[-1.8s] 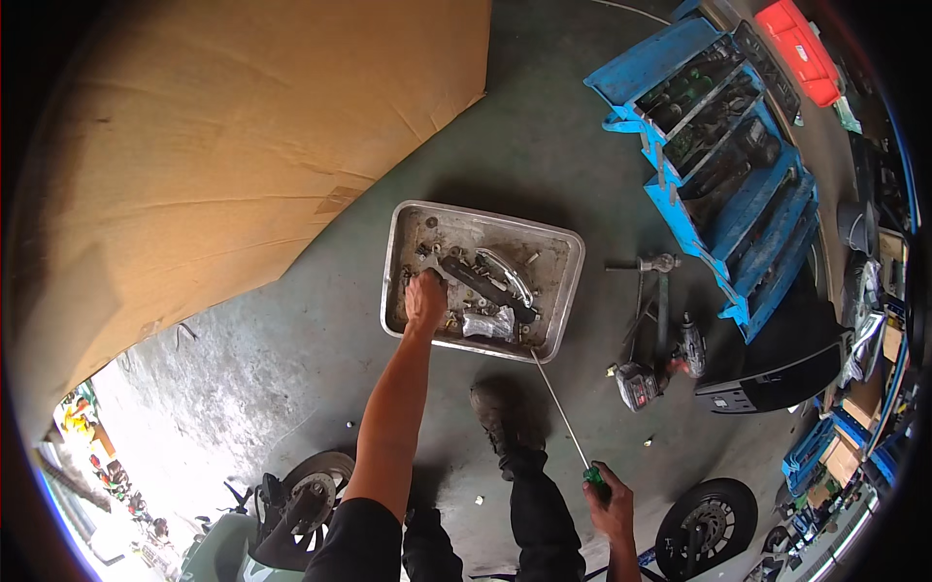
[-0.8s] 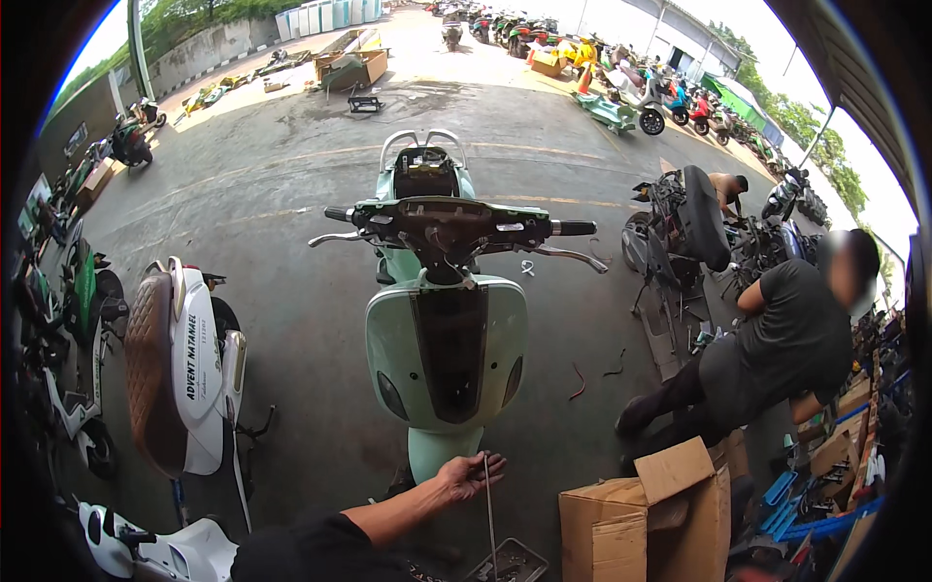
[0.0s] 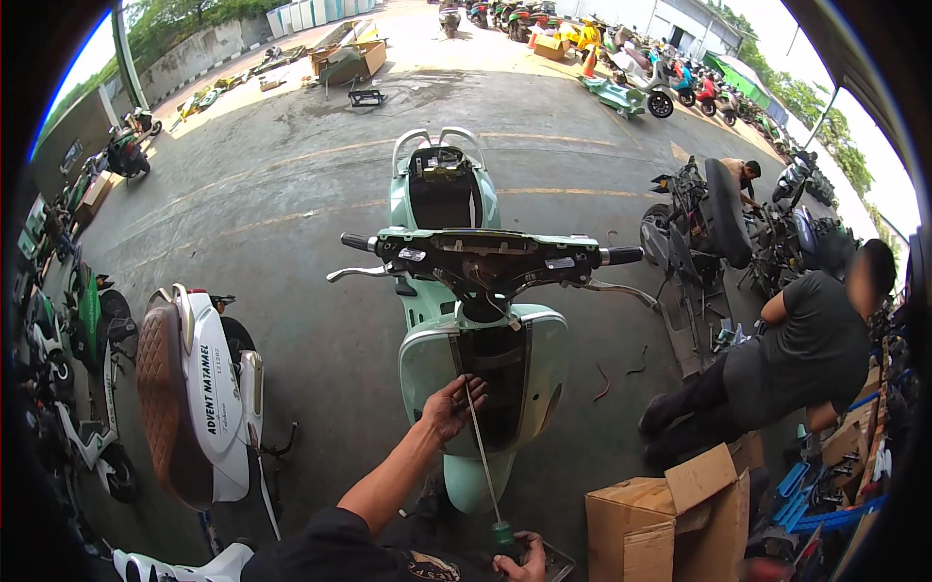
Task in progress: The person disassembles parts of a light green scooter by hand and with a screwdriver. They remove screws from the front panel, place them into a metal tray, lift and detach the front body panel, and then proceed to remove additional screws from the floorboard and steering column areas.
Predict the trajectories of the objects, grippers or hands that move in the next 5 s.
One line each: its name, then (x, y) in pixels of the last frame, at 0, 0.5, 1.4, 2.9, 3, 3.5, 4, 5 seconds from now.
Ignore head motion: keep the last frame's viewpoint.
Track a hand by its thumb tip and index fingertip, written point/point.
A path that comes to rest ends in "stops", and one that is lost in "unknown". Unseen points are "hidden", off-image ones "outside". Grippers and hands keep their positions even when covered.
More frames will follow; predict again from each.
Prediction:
long green-handled screwdriver: (489, 483) (479, 470) (481, 451) (487, 431) (484, 429) (474, 427) (476, 431) (469, 428)
left hand: (460, 376)/(470, 378) (444, 358)/(454, 358) (429, 336)/(427, 309) (438, 308)/(431, 296) (430, 314)/(424, 300) (480, 427)/(488, 435) (481, 428)/(487, 434) (481, 449)/(481, 451)
right hand: (505, 547)/(510, 530) (503, 529)/(507, 516) (496, 513)/(500, 499) (514, 467)/(501, 463) (509, 465)/(493, 464) (504, 475)/(499, 471) (501, 488)/(495, 481) (488, 481)/(487, 474)

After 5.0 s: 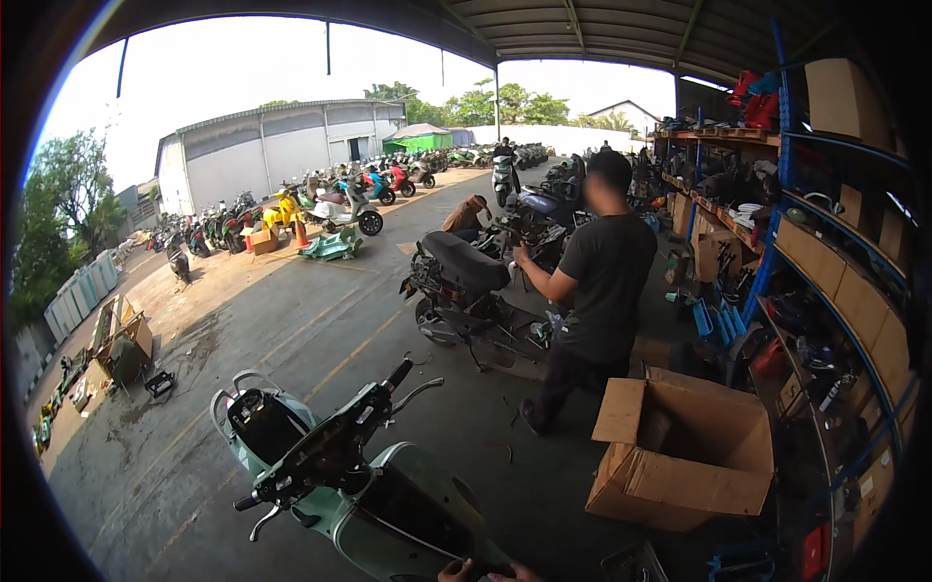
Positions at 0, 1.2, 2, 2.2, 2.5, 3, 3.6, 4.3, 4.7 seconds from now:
long green-handled screwdriver: (444, 556) (451, 545) (454, 547) (446, 546) (463, 551) (449, 548) (444, 552) (429, 575) (431, 570)
left hand: (468, 559)/(472, 561) (481, 551)/(483, 545) (490, 554)/(482, 552) (478, 546)/(482, 546) (382, 526)/(348, 514) (355, 507)/(331, 509) (354, 512)/(336, 508) (346, 518)/(331, 516) (347, 519)/(330, 518)
right hand: (493, 568)/(492, 567) (516, 552)/(511, 550) (508, 551)/(504, 554) (500, 554)/(497, 551) (502, 556)/(502, 550) (486, 567)/(475, 549) (494, 573)/(482, 554) outside/(491, 576) (502, 559)/(488, 567)

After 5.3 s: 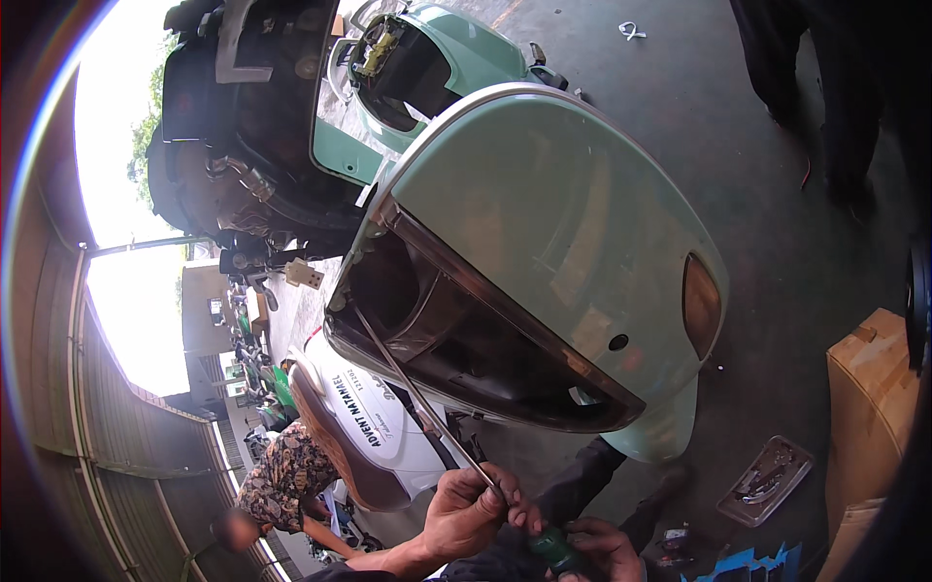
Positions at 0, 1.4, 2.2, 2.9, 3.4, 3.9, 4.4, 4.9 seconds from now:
long green-handled screwdriver: (469, 458) (473, 475) (494, 461) (578, 425) (575, 413) (601, 392) (567, 410) (563, 424)
left hand: (487, 494)/(512, 499) (516, 566)/(548, 530) (523, 529)/(556, 517) (374, 289)/(376, 270) (378, 282)/(374, 269) stops
right hand: (568, 568)/(579, 542) outside/(576, 572) (563, 558)/(566, 551) (599, 530)/(609, 498) (615, 523)/(630, 500) (664, 500)/(645, 491) (634, 514)/(603, 511) (620, 520)/(607, 488)

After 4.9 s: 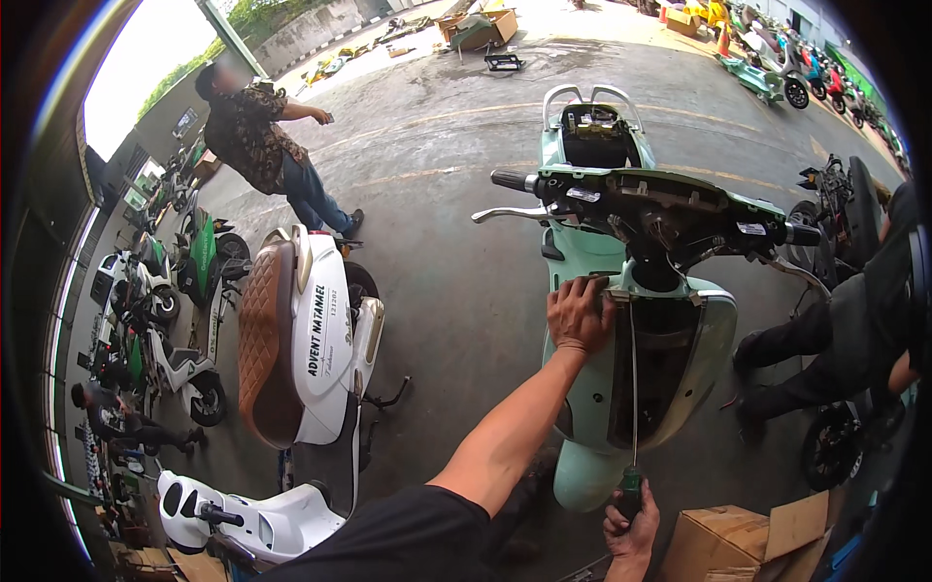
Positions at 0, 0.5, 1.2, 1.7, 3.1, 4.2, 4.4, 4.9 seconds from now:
long green-handled screwdriver: (635, 422) (634, 416) (642, 409) (633, 408) (631, 417) outside stops
light green scooter front fender: (587, 476) (587, 476) (587, 476) (587, 476) (587, 476) (587, 476) (587, 476) (616, 474)
right hand: (654, 481)/(639, 468) (644, 481)/(624, 469) (636, 474)/(644, 458) (628, 470)/(633, 459) (632, 466)/(616, 463) outside stops

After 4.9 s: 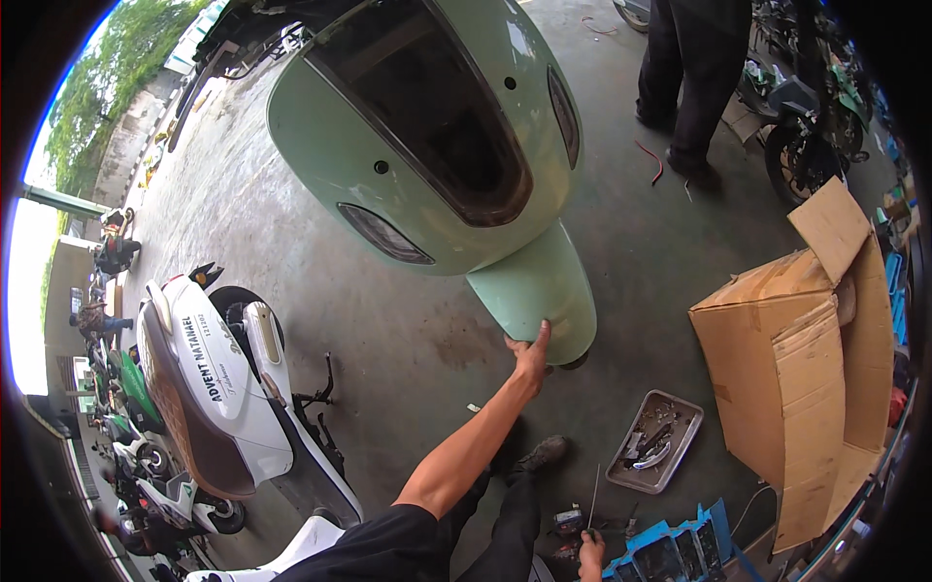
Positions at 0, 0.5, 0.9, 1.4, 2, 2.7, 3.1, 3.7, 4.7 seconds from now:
long green-handled screwdriver: (591, 512) (636, 461) (653, 446) (637, 444) hidden hidden hidden hidden hidden
light green scooter front panel: (430, 128) (430, 128) (431, 113) (437, 120) (471, 148) (473, 160) (481, 195) (445, 225) (489, 276)
light green scooter front fender: (542, 295) (576, 288) stops
left hand: (540, 318)/(505, 329) (392, 239)/(341, 226) (409, 160)/(302, 149) (398, 183)/(333, 174) (339, 188)/(329, 202) (341, 230)/(351, 231) (350, 268)/(371, 255) (342, 259)/(358, 253) (331, 237)/(346, 241)
right hand: (581, 531)/(585, 528) (630, 487)/(646, 483) (624, 476)/(629, 473) (637, 280)/(632, 282) (571, 49)/(562, 66) (566, 55)/(559, 69) (594, 99)/(572, 114) (572, 167)/(562, 185) (541, 190)/(531, 210)

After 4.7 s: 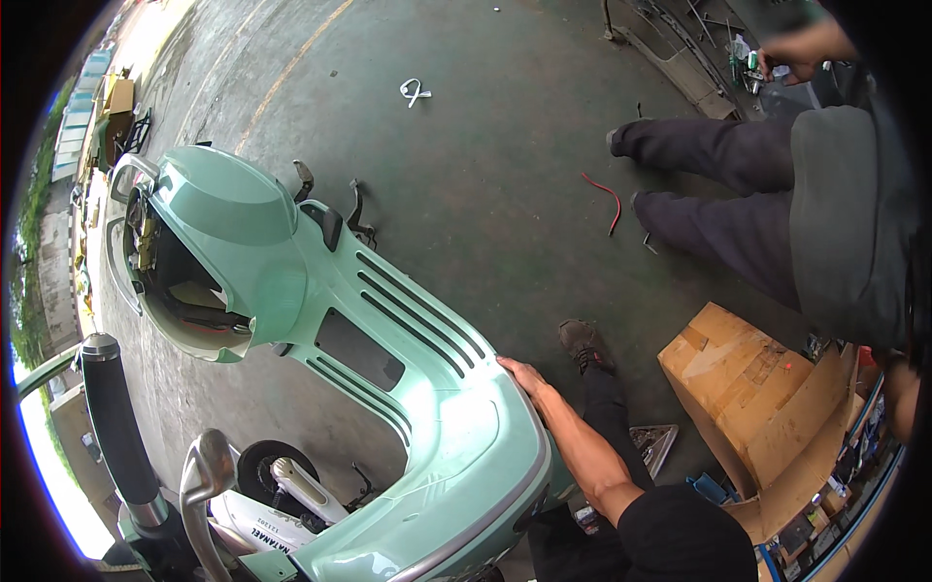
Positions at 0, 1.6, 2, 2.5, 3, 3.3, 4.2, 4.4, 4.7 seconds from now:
light green scooter front panel: (488, 538) (433, 490) (447, 505) (463, 517) (460, 522) (463, 454) (581, 564) (581, 564) hidden
left hand: (362, 530)/(364, 510) (437, 477)/(446, 452) (421, 422)/(433, 396) (425, 404)/(434, 386) (426, 431)/(429, 412) (438, 471)/(454, 445) (600, 462)/(598, 451) (611, 460)/(621, 454) (602, 465)/(611, 456)
right hand: (500, 355)/(492, 362) (576, 403)/(561, 356) (492, 468)/(490, 401) (433, 412)/(432, 346) (419, 392)/(419, 338) (566, 428)/(574, 383) (614, 466)/(623, 459) (614, 461)/(627, 454) (629, 468)/(634, 465)

